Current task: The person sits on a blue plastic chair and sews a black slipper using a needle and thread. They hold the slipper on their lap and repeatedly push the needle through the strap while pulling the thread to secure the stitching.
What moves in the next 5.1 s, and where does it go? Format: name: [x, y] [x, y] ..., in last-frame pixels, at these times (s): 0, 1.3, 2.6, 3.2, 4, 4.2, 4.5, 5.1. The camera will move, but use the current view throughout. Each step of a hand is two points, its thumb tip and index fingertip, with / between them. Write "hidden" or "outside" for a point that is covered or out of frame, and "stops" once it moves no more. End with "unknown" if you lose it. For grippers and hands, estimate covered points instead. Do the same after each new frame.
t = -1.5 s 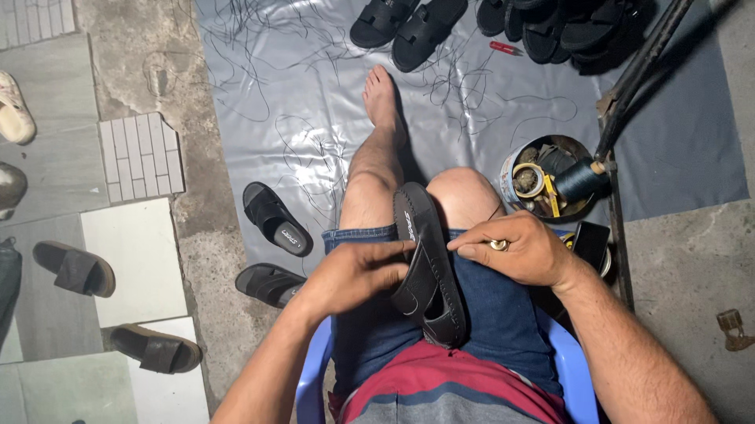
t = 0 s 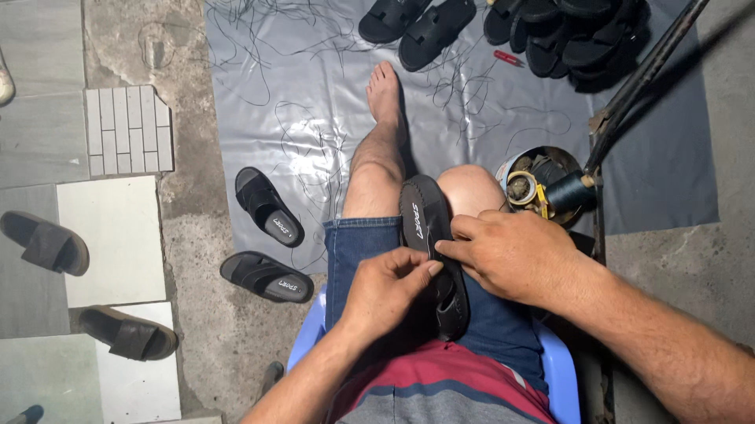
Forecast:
brass-handled sewing awl: hidden hidden [461, 253] [492, 256] [480, 239] [481, 237] [478, 237] [489, 232]
left hand: [436, 265]/[433, 263] [409, 259]/[445, 234] [441, 279]/[442, 261] [439, 281]/[441, 264] [346, 240]/[370, 254] [395, 248]/[408, 221] [418, 246]/[427, 227] [371, 238]/[372, 213]
right hand: [463, 260]/[450, 253] [482, 260]/[454, 244] [460, 260]/[463, 240] [472, 261]/[473, 265] [458, 236]/[448, 232] [453, 234]/[445, 226] [451, 229]/[444, 224] [513, 252]/[482, 236]

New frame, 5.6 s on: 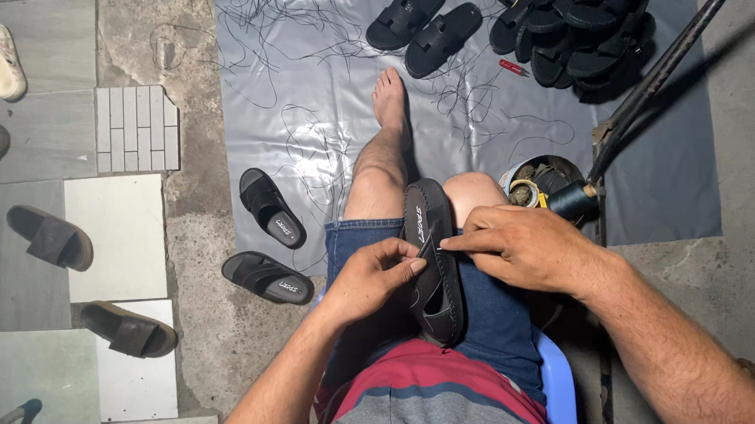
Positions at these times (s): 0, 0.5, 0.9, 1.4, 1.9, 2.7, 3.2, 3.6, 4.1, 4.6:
black SPORT slipper: [433, 263] [432, 261] [425, 255] [415, 250] [421, 254] [427, 254] [436, 262] stops
brass-handled sewing awl: [444, 246] [439, 245] [446, 245] [437, 243] [443, 242] [470, 240] [489, 239] [487, 262] [485, 258] [483, 255]
black sewing thread: [423, 250] [425, 252] [427, 251] [430, 249] hidden hidden [467, 243] [447, 256] [447, 253] hidden
left hand: [422, 263]/[420, 259] [424, 264]/[424, 261] [445, 272]/[445, 263] [436, 269]/[440, 261] [377, 274]/[383, 268] [411, 262]/[447, 230] [457, 265]/[462, 239] [438, 265]/[441, 255] [433, 279]/[437, 271] [390, 266]/[395, 261]
right hand: [472, 253]/[449, 249] [469, 258]/[446, 250] [469, 260]/[448, 246] [455, 246]/[437, 241] [461, 257]/[443, 244] [471, 263]/[450, 250] [514, 263]/[486, 225] [458, 260]/[477, 270] [520, 240]/[512, 242] [477, 256]/[462, 241]

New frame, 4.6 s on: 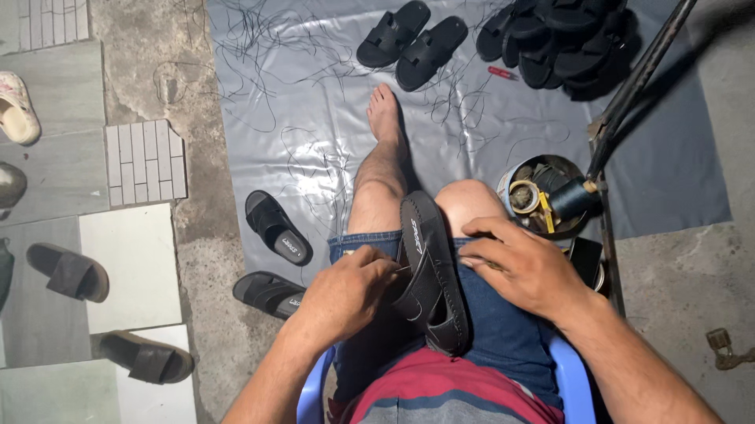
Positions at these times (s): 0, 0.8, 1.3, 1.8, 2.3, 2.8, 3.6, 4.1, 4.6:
brass-handled sewing awl: [479, 261] [474, 249] [454, 250] [436, 259] [436, 259] [437, 260] [485, 238] [482, 258] [464, 258]
black sewing thread: hidden hidden hidden [420, 262] [413, 269] [405, 276] [458, 245] [443, 258] [428, 260]
left hand: [390, 278]/[395, 273] [406, 264]/[418, 250] [334, 248]/[329, 230] [422, 278]/[417, 272] [434, 279]/[433, 280] [379, 287]/[384, 288] [425, 268]/[436, 243] [434, 260]/[436, 256] [441, 289]/[440, 273]
right hand: [474, 263]/[457, 249] [453, 243]/[447, 240] [482, 263]/[455, 248] [461, 262]/[440, 261] [445, 277]/[443, 263] [444, 271]/[435, 257] [521, 254]/[485, 234] [451, 259]/[459, 262] [456, 268]/[456, 261]

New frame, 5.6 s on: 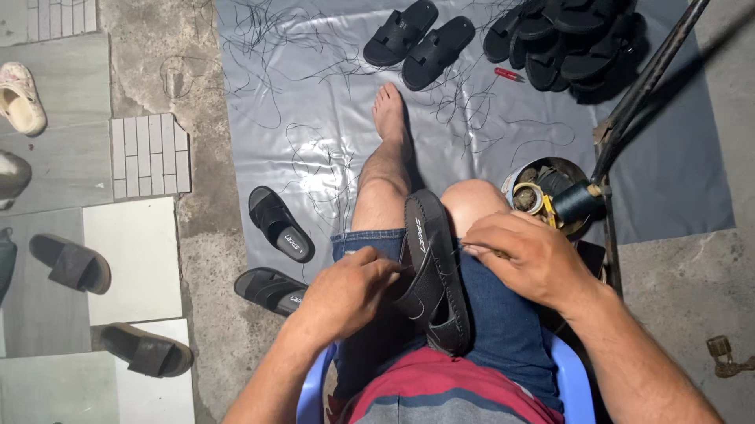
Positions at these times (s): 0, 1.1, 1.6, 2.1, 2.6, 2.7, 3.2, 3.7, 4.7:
black SPORT slipper: [434, 272] [430, 275] [432, 275] [434, 273] [425, 271] [421, 267] [418, 266] [423, 264] [436, 273]
brass-handled sewing awl: [486, 250] [499, 296] [439, 257] [437, 255] [444, 259] [439, 256] [432, 255] [438, 253] [512, 260]
black sewing thread: hidden hidden [425, 259] [426, 257] [430, 256] [431, 256] [420, 256] [409, 255] [465, 257]
left hand: [396, 278]/[401, 271] [318, 237]/[324, 241] [424, 279]/[421, 261] [424, 273]/[424, 267] [438, 278]/[436, 270] [436, 278]/[435, 270] [422, 279]/[423, 268] [400, 266]/[410, 262] [449, 266]/[452, 256]
right hand: [471, 250]/[461, 244] [485, 298]/[471, 286] [460, 260]/[443, 258] [469, 260]/[446, 256] [467, 263]/[443, 254] [465, 255]/[439, 253] [452, 263]/[434, 252] [452, 263]/[436, 254] [486, 277]/[475, 226]

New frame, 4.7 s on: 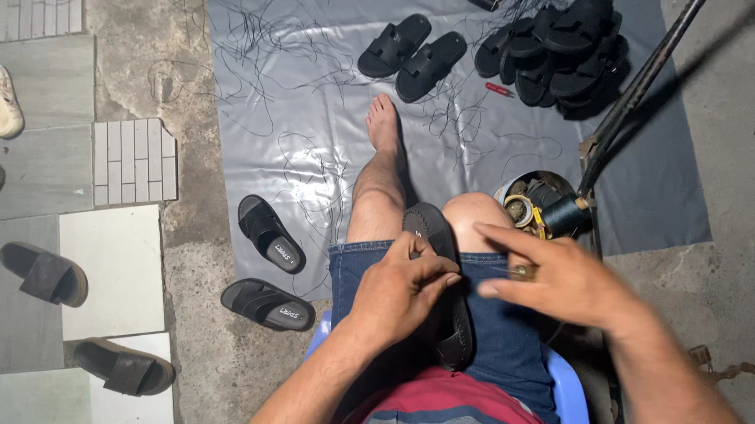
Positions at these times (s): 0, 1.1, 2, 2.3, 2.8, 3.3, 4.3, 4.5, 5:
brass-handled sewing awl: [517, 272] [491, 272] [493, 274] [481, 242] [480, 250] [446, 262] hidden hidden [441, 266]
black sewing thread: [470, 269] [445, 272] hidden hidden hidden hidden hidden hidden [423, 267]
left hand: [455, 278]/[457, 268] [440, 300]/[446, 285] [397, 293]/[402, 283] [338, 303]/[358, 310] [411, 265]/[419, 249] [355, 257]/[353, 240] [432, 283]/[434, 274] [404, 286]/[409, 278] [409, 275]/[413, 266]
right hand: [490, 289]/[478, 237] [469, 273]/[474, 271] [472, 274]/[468, 260] [460, 244]/[458, 240] [459, 247]/[452, 245] [470, 270]/[447, 257] [449, 277]/[449, 277] [447, 279]/[447, 278] [448, 277]/[441, 272]

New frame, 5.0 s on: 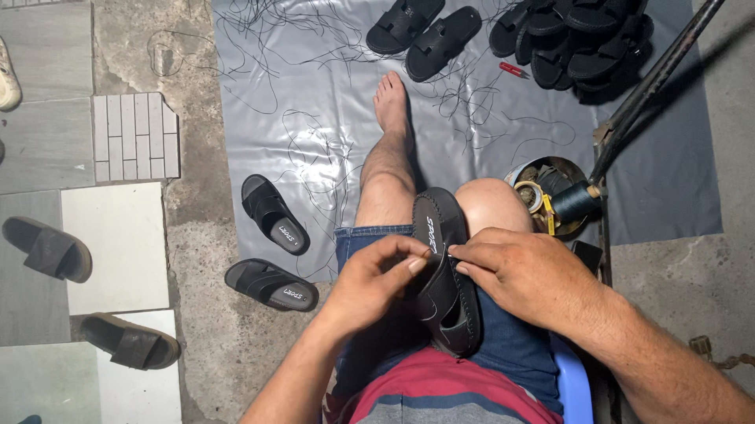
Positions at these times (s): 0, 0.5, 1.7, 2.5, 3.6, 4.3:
black SPORT slipper: [446, 272] [447, 274] [450, 280] [460, 279] [458, 283] [446, 275]
brass-handled sewing awl: [453, 256] [457, 256] [517, 238] [487, 252] stops
black sewing thread: [434, 256] [426, 262] [489, 241] [452, 251] hidden hidden
left hand: [419, 264]/[424, 255] [381, 265]/[386, 253] [422, 269]/[455, 241] [451, 275]/[449, 265] [402, 285]/[409, 289] [421, 255]/[432, 241]
right hand: [460, 267]/[453, 261] [463, 267]/[454, 257] [551, 257]/[510, 229] [472, 260]/[477, 253] [471, 251]/[457, 248] [461, 248]/[454, 244]

